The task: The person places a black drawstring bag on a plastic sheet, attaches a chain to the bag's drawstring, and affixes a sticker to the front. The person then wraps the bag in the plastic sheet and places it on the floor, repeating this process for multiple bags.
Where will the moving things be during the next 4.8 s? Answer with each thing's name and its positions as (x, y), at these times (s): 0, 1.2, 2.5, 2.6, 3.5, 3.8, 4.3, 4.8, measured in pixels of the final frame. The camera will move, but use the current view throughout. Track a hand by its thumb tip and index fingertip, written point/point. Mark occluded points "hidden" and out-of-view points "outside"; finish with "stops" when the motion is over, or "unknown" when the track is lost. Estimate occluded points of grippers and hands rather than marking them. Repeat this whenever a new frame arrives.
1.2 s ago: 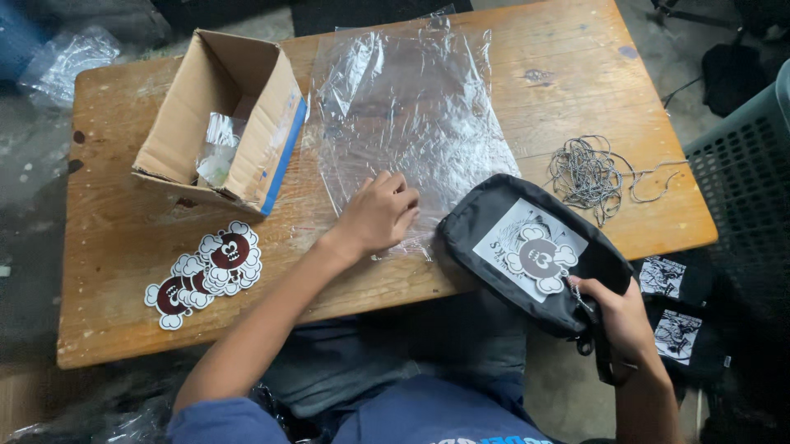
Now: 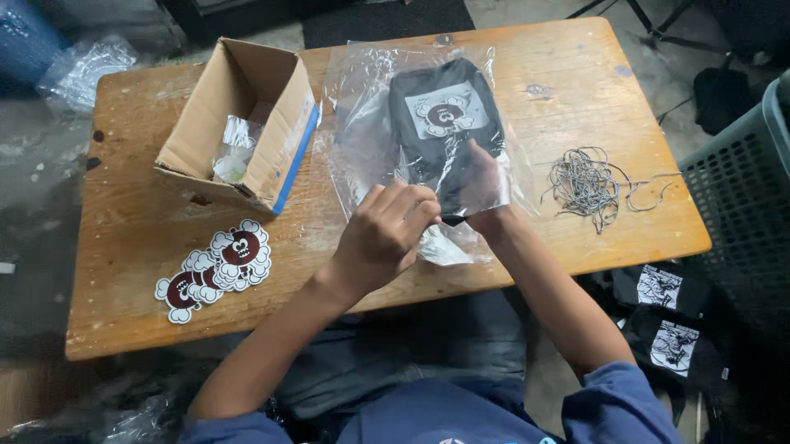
black pouch with skull graphic: (446, 130) (438, 132) (436, 129) (436, 129) (436, 129) (436, 129) (436, 129) (445, 162)
clear plastic bag: (422, 138) (405, 145) (404, 158) (404, 158) (404, 158) (415, 148) (418, 139) (415, 154)
small packaged trinket: hidden hidden hidden hidden (366, 118) (485, 203) (437, 147) (446, 151)
left hand: (431, 214)/(431, 216) (430, 237)/(423, 210) (306, 229)/(289, 209) (306, 228)/(292, 210) (398, 227)/(390, 202) (416, 251)/(422, 226) (424, 195)/(436, 195) (381, 253)/(399, 223)
right hand: (460, 149)/(456, 152) (435, 172)/(446, 125) (279, 135)/(287, 125) (286, 136)/(291, 119) (401, 137)/(389, 123) (502, 221)/(496, 214) (426, 205)/(430, 158) (407, 217)/(439, 165)

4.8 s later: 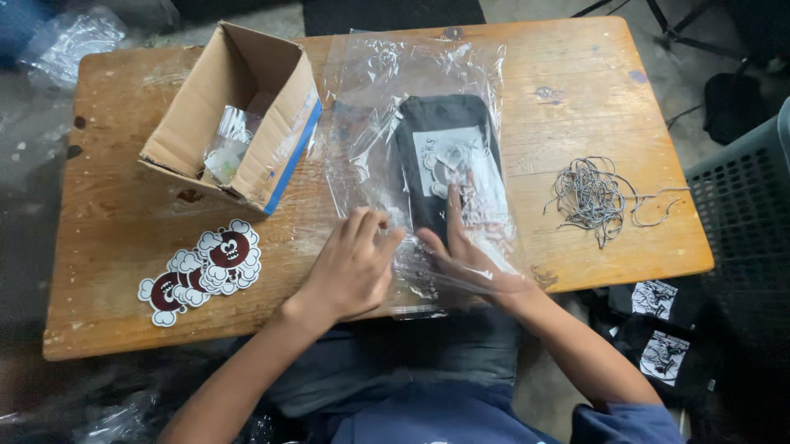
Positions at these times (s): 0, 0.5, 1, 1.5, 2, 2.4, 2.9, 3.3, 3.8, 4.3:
black pouch with skull graphic: (449, 166) (450, 136) (448, 126) (448, 126) (448, 126) (448, 126) (448, 126) (477, 69) (207, 359) outside
clear plastic bag: (420, 160) (415, 139) (418, 132) (422, 141) (417, 126) (412, 118) (415, 121) (469, 59) (165, 379) outside
small packaged trinket: (453, 162) (451, 117) (451, 117) (451, 117) (451, 117) hidden hidden hidden hidden hidden
left hand: (379, 262)/(399, 233) (372, 238)/(380, 212) (356, 229)/(353, 210) (324, 248)/(347, 222) (356, 211)/(354, 213) (350, 181)/(339, 161) (399, 191)/(420, 157) (386, 154)/(355, 102) outside outside
right hand: (408, 223)/(444, 169) (438, 217)/(420, 177) (432, 252)/(448, 202) (525, 223)/(523, 211) (524, 194)/(518, 188) (495, 152)/(500, 159) (480, 174)/(508, 126) (518, 116)/(520, 113) (309, 317)/(291, 322) outside

